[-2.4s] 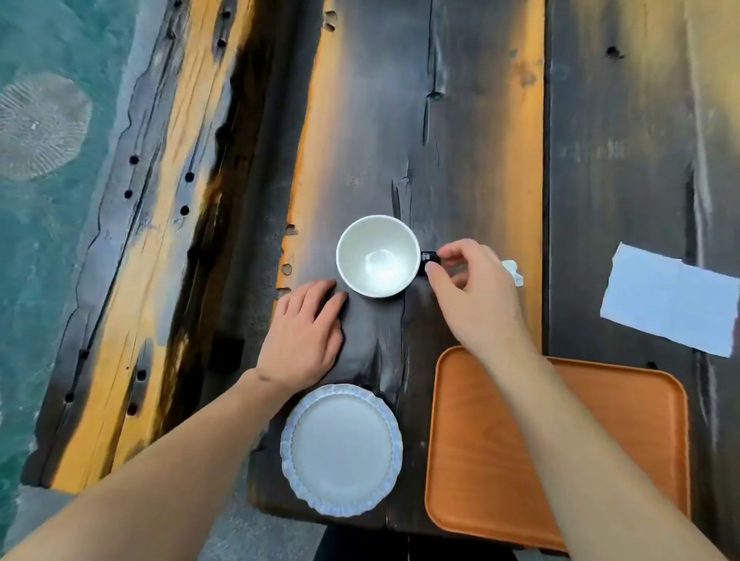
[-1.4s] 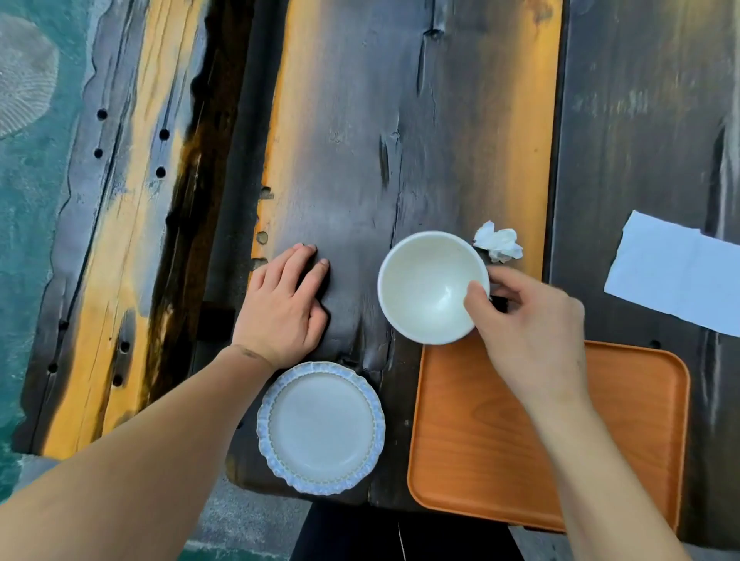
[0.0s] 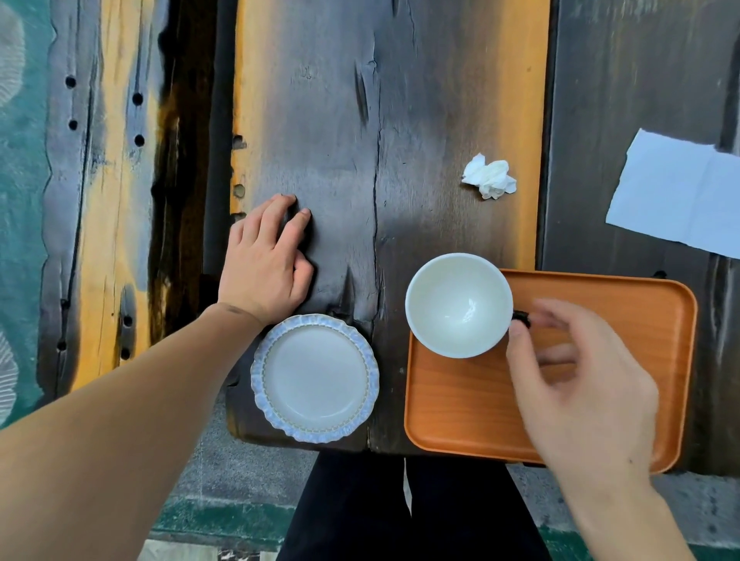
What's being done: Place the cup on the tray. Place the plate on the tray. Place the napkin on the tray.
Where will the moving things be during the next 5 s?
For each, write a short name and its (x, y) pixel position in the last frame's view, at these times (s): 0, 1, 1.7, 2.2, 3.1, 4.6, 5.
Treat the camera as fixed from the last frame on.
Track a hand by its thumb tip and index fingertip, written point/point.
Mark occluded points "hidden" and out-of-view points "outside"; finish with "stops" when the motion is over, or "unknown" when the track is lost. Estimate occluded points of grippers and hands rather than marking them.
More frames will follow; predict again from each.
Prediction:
white plate with blue scalloped rim: (314, 378) (310, 383) (475, 440) (478, 409) stops
crumpled white napkin: (489, 177) (489, 177) (489, 177) (489, 177) (487, 176) (532, 302) (537, 304)
left hand: (300, 254)/(297, 215) (301, 255)/(297, 214) (340, 301)/(318, 256) (341, 303)/(317, 255) (341, 302)/(317, 256) (341, 303)/(317, 256) (342, 349)/(340, 332)
right hand: (516, 325)/(530, 303) (358, 371)/(356, 356) (526, 429)/(515, 411) (529, 403)/(524, 388) (492, 185)/(495, 165) (535, 317)/(540, 298) (590, 474)/(607, 457)

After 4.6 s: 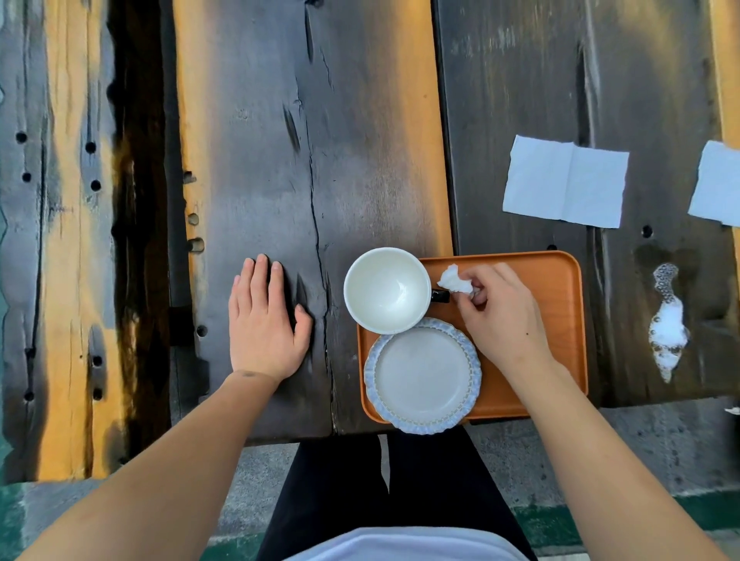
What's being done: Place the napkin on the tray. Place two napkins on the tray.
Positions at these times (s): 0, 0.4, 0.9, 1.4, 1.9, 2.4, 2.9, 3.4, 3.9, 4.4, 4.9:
white paper napkin: (567, 182) (567, 182) (567, 182) (567, 182) (569, 181) (548, 189) (553, 186) (640, 218) (540, 352) (528, 352) hidden
white paper napkin: (719, 185) (719, 185) (719, 185) (719, 185) (717, 195) (708, 200) (697, 202) outside (662, 315) (565, 331) (519, 347)
left hand: (297, 305)/(271, 267) (300, 344)/(298, 331) (283, 439)/(272, 429) (600, 414)/(585, 377) (599, 199)/(571, 195) (571, 180)/(542, 186) (564, 179)/(557, 192) (666, 213)/(660, 210) (530, 353)/(522, 354) (519, 355)/(523, 369) (519, 258)/(509, 243)
right hand: (457, 293)/(459, 277) (515, 415)/(529, 400) (593, 442)/(591, 430) outside outside outside outside outside outside (638, 335)/(640, 343) (583, 348)/(586, 367)

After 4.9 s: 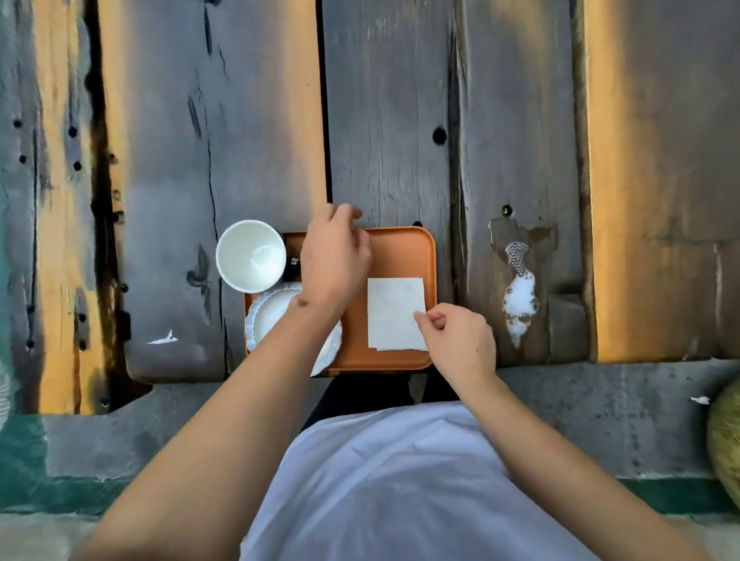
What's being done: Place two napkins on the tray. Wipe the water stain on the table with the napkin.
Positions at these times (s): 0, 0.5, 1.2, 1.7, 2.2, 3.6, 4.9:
white paper napkin: (397, 312) (410, 303) (470, 304) (557, 202) (512, 260) (557, 206) (525, 188)
left hand: (354, 229)/(356, 217) (404, 162)/(410, 137) (409, 165)/(411, 130) stops
right hand: (420, 311)/(423, 327) (437, 295)/(442, 304) (492, 300)/(490, 289) (570, 216)/(573, 212) (525, 284)/(518, 258) (583, 206)/(573, 189) (544, 191)/(535, 182)

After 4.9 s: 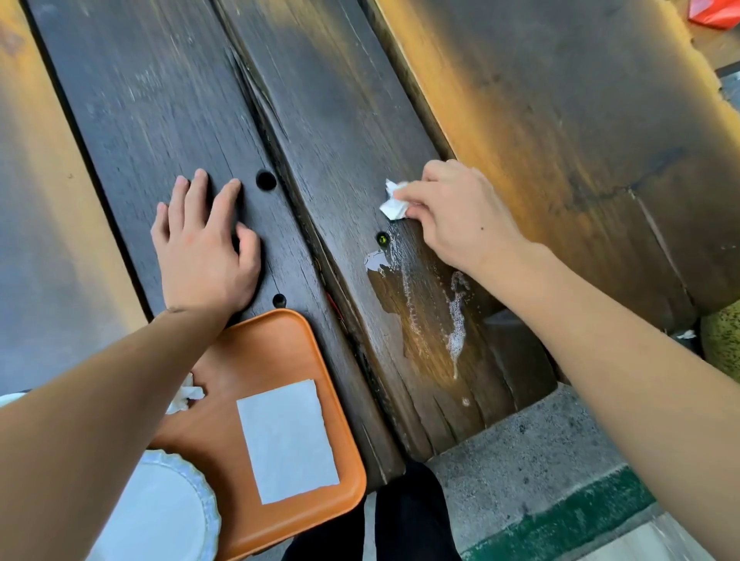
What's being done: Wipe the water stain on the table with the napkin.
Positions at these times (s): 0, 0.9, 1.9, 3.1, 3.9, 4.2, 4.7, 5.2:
white paper napkin: (397, 201) (419, 296) (447, 308) (432, 365) (438, 244) (431, 181) (418, 143) (415, 188)
right hand: (413, 198)/(400, 191) (453, 305)/(427, 299) (485, 308)/(449, 304) (453, 377)/(434, 366) (428, 249)/(439, 229) (437, 167)/(431, 160) (417, 140)/(413, 128) (422, 180)/(411, 179)

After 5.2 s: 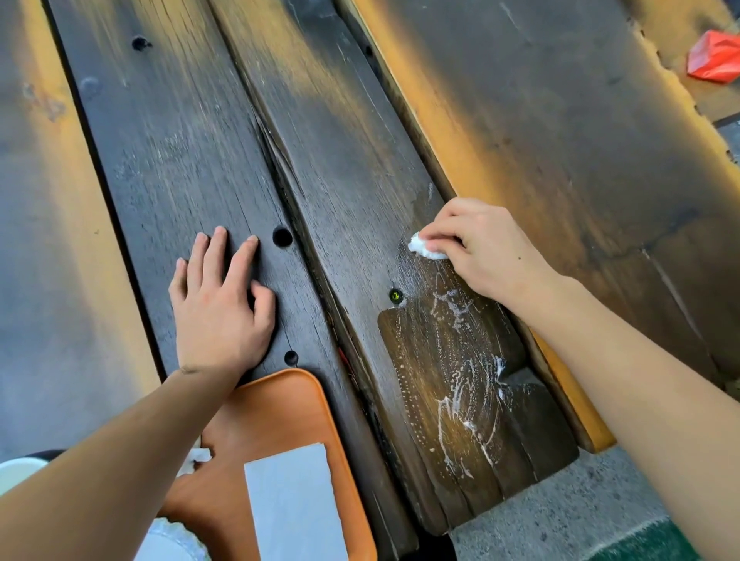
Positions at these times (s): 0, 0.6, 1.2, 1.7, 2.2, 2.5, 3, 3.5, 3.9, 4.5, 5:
white paper napkin: (427, 246) (436, 352) (448, 443) (466, 388) (450, 186) (438, 201) (462, 277) (478, 407) (477, 462) (511, 366) (501, 378)
right hand: (434, 239)/(423, 237) (445, 347)/(433, 349) (473, 439)/(451, 439) (473, 378)/(468, 382) (453, 170)/(450, 174) (443, 193)/(433, 190) (471, 275)/(456, 269) (489, 413)/(473, 401) (481, 463)/(467, 452) (522, 366)/(524, 363) (507, 386)/(496, 378)

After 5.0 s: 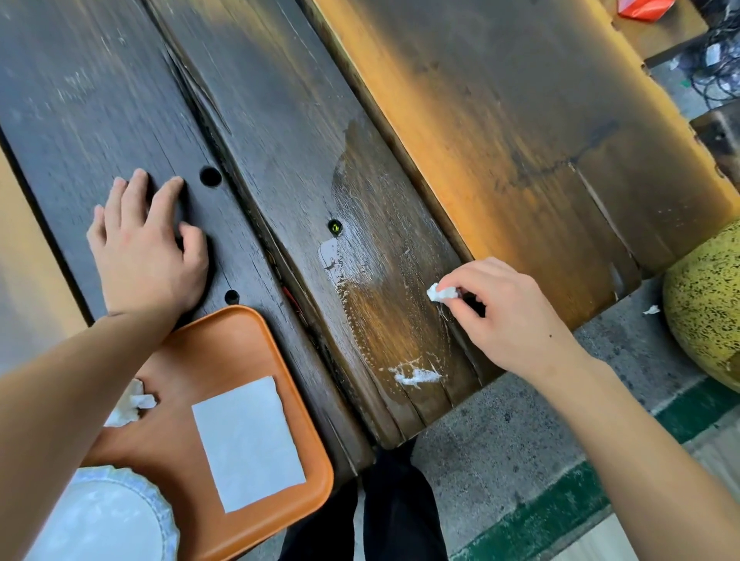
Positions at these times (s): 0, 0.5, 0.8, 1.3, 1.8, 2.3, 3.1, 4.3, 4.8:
white paper napkin: (442, 293) (429, 361) (448, 277) (436, 321) (446, 284) (427, 368) (398, 374) (382, 282) (396, 387)
right hand: (448, 298)/(438, 293) (435, 365)/(426, 366) (453, 282)/(445, 278) (439, 326)/(430, 317) (455, 294)/(450, 291) (438, 382)/(429, 377) (404, 385)/(404, 371) (389, 282)/(382, 274) (406, 386)/(396, 386)

